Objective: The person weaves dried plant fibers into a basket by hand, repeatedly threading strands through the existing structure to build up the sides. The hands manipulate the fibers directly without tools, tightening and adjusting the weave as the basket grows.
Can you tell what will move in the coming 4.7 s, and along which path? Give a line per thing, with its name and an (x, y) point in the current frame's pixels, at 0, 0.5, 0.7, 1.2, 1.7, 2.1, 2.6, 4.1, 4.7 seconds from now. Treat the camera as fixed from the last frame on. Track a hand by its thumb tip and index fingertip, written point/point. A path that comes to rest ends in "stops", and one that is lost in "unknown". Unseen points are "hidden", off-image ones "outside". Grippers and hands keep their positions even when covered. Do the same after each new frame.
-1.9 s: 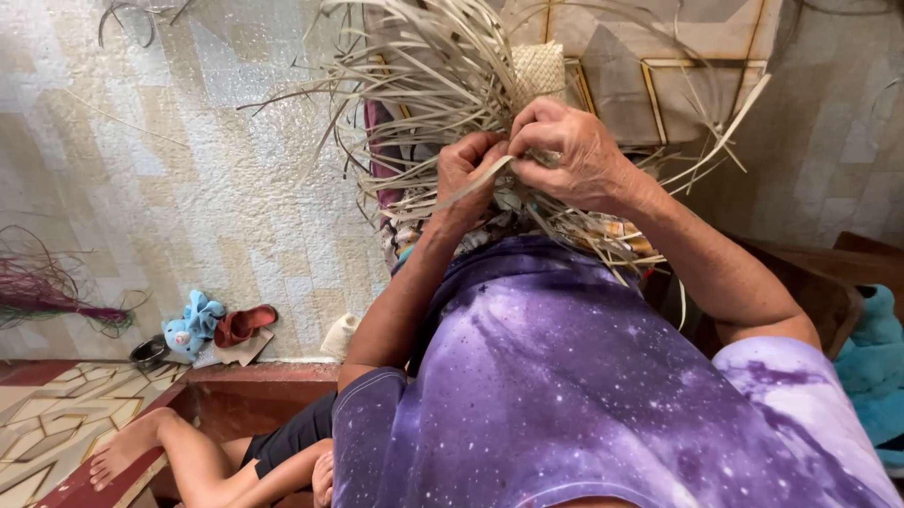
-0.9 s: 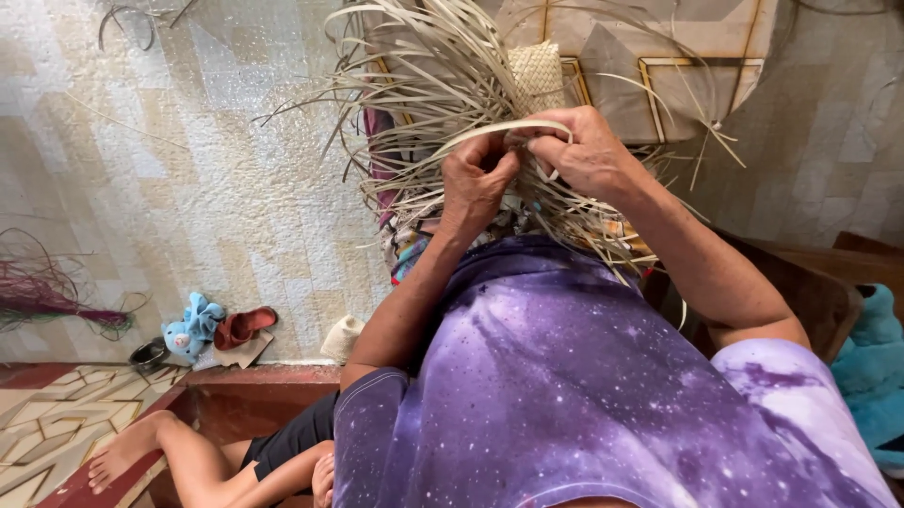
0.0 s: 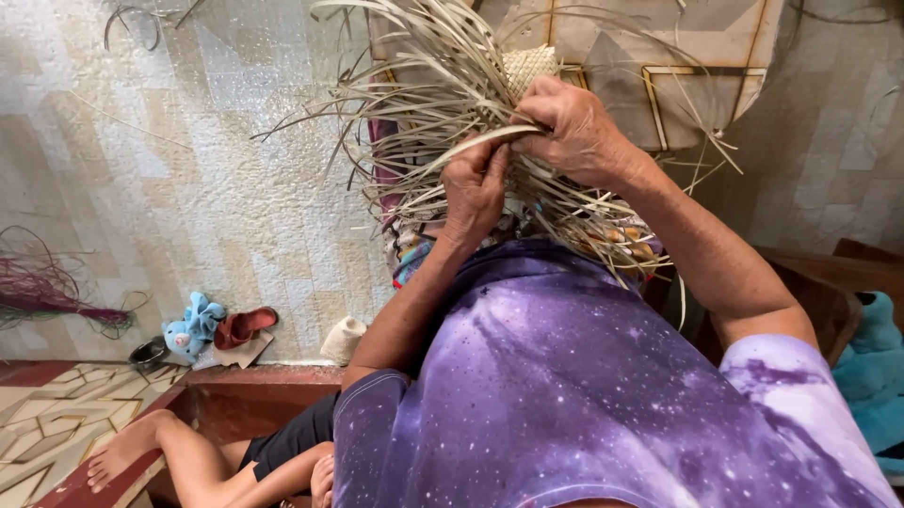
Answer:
partly woven straw basket with loose fiber ends: (520, 99) (522, 100) (526, 106) (528, 112) (525, 118) (524, 120) (515, 125) (623, 54) (532, 5)
left hand: (508, 146)/(513, 135) (503, 141)/(502, 150) (504, 139)/(499, 149) (501, 134)/(496, 151) (485, 127)/(480, 143) (371, 80)/(358, 82) (493, 162)/(481, 176) (585, 84)/(574, 92) (484, 18)/(502, 2)
right hand: (512, 139)/(511, 130) (522, 162)/(524, 161) (577, 148)/(573, 151) (780, 69)/(830, 65) (523, 183)/(535, 183) (522, 180)/(539, 185) (565, 110)/(560, 94) (627, 65)/(650, 32) (638, 93)/(646, 34)

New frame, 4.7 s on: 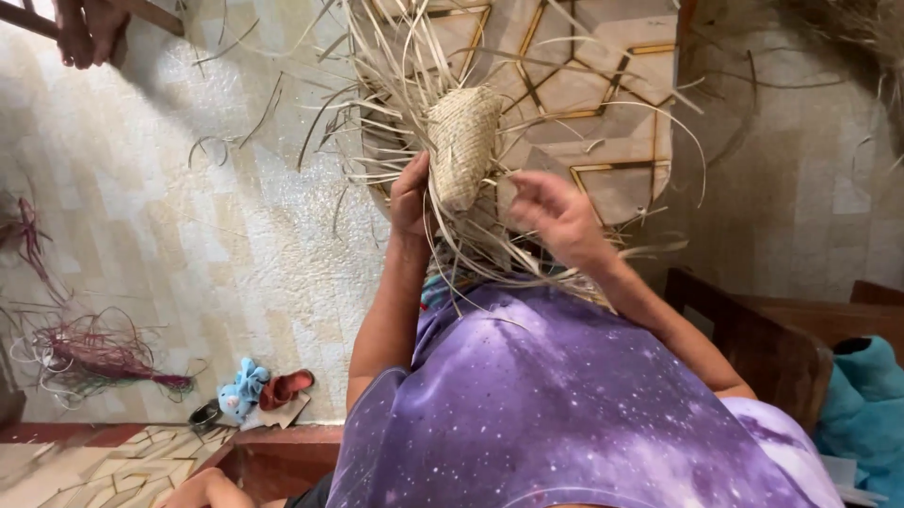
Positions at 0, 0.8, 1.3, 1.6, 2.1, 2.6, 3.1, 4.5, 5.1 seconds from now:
partly woven straw basket with loose fiber ends: (462, 144) (419, 175) (414, 196) (475, 174) (504, 142) (522, 187) (506, 176) (484, 172) (481, 174)
left hand: (428, 156)/(441, 144) (416, 184)/(433, 175) (412, 204)/(430, 191) (456, 190)/(449, 198) (484, 160)/(470, 164) (500, 207)/(491, 208) (498, 208)/(495, 204) (467, 208)/(469, 204) (462, 204)/(459, 200)
right hand: (511, 212)/(511, 175) (447, 149)/(433, 123) (435, 187)/(419, 156) (493, 176)/(506, 127) (527, 272)/(545, 271) (684, 217)/(727, 207) (499, 213)/(492, 208) (481, 198)/(466, 190) (478, 203)/(461, 192)

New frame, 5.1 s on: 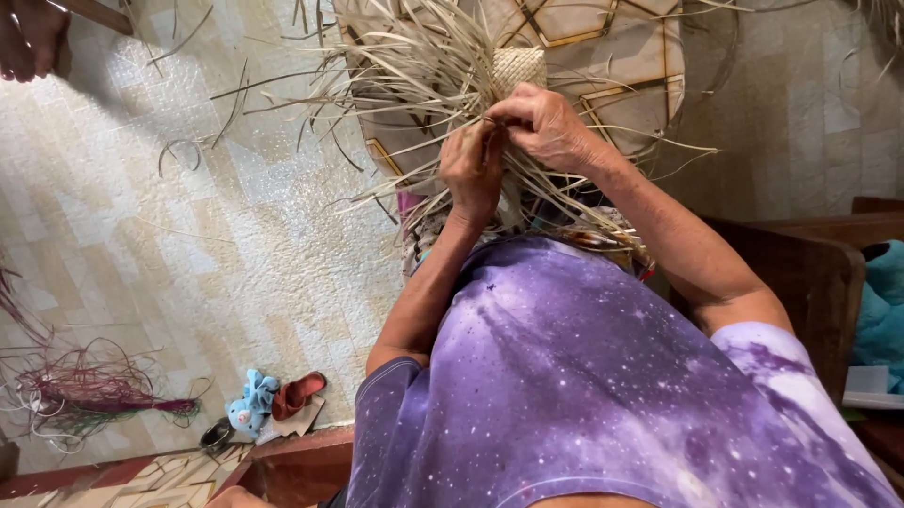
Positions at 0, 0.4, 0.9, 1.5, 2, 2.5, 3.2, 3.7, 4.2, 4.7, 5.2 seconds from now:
partly woven straw basket with loose fiber ends: (511, 90) (513, 91) (519, 107) (519, 110) (524, 117) (538, 119) stops
left hand: (493, 129)/(491, 124) (493, 123)/(492, 125) (459, 133)/(473, 139) (488, 141)/(476, 145) (494, 158)/(495, 158) (509, 159)/(513, 154) (509, 157)/(511, 154) (512, 157)/(513, 157) (512, 154)/(511, 160) (516, 153)/(512, 161) (520, 153)/(513, 161)
right hand: (510, 127)/(490, 117) (508, 129)/(505, 129) (538, 80)/(529, 61) (528, 80)/(543, 52) (552, 93)/(566, 58) (520, 175)/(533, 173) (528, 150)/(512, 137) (522, 151)/(512, 146) (519, 168)/(519, 162) (539, 169)/(538, 165) (533, 154)/(521, 144)

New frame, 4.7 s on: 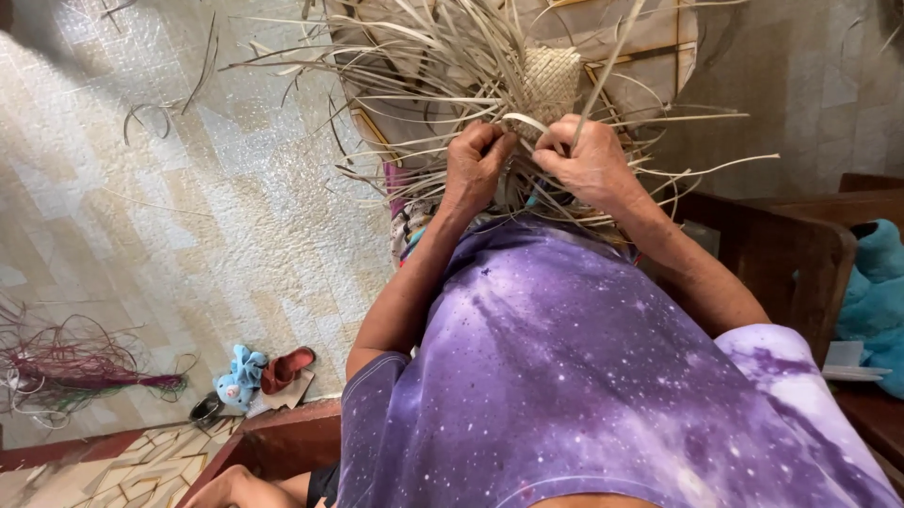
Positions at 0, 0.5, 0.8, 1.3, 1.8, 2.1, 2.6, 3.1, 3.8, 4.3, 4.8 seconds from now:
partly woven straw basket with loose fiber ends: (540, 99) (541, 95) (538, 99) (534, 94) (534, 93) (539, 98) (542, 100) (539, 99) (528, 95) (533, 93) (528, 84)
left hand: (512, 135)/(508, 144) (517, 136)/(509, 144) (513, 135)/(510, 142) (508, 132)/(506, 142) (510, 128)/(509, 134) (510, 123)/(506, 131) (514, 117)/(505, 129) (498, 103)/(495, 116) (488, 135)/(486, 135) (505, 125)/(494, 128) (501, 118)/(492, 115)
right hand: (537, 154)/(536, 149) (531, 139)/(519, 127) (528, 123)/(513, 102) (515, 126)/(511, 113) (522, 140)/(527, 138) (542, 146)/(550, 148) (595, 140)/(629, 117) (536, 168)/(546, 170) (524, 170)/(530, 168) (523, 173)/(528, 170) (508, 127)/(495, 102)

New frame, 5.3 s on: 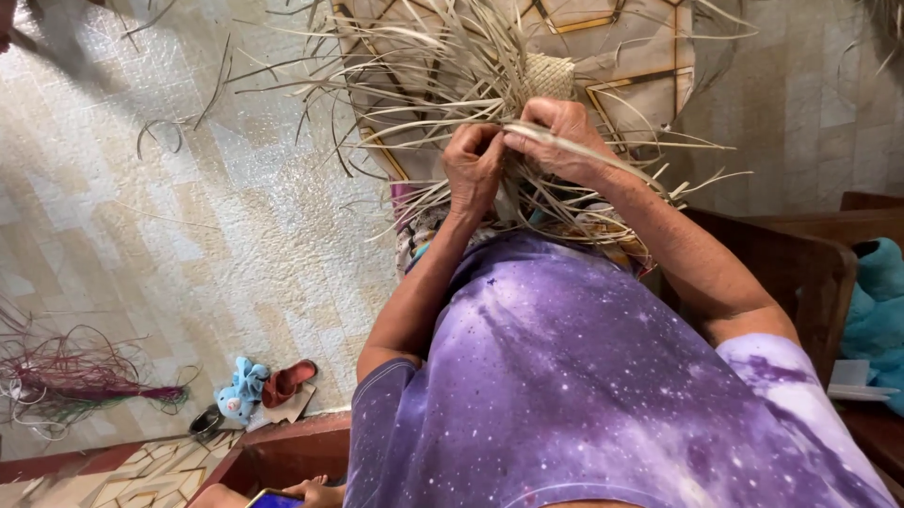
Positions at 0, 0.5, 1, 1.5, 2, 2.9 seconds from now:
partly woven straw basket with loose fiber ends: (537, 99) (528, 109) (530, 109) (532, 112) stops
left hand: (505, 131)/(502, 129) (497, 114)/(483, 150) (502, 154)/(494, 149) (414, 165)/(413, 181) (477, 151)/(464, 149) (502, 158)/(504, 151)
right hand: (508, 133)/(522, 134) (527, 116)/(513, 54) (531, 105)/(543, 69) (538, 107)/(551, 63) (536, 116)/(549, 72) (507, 154)/(500, 137)

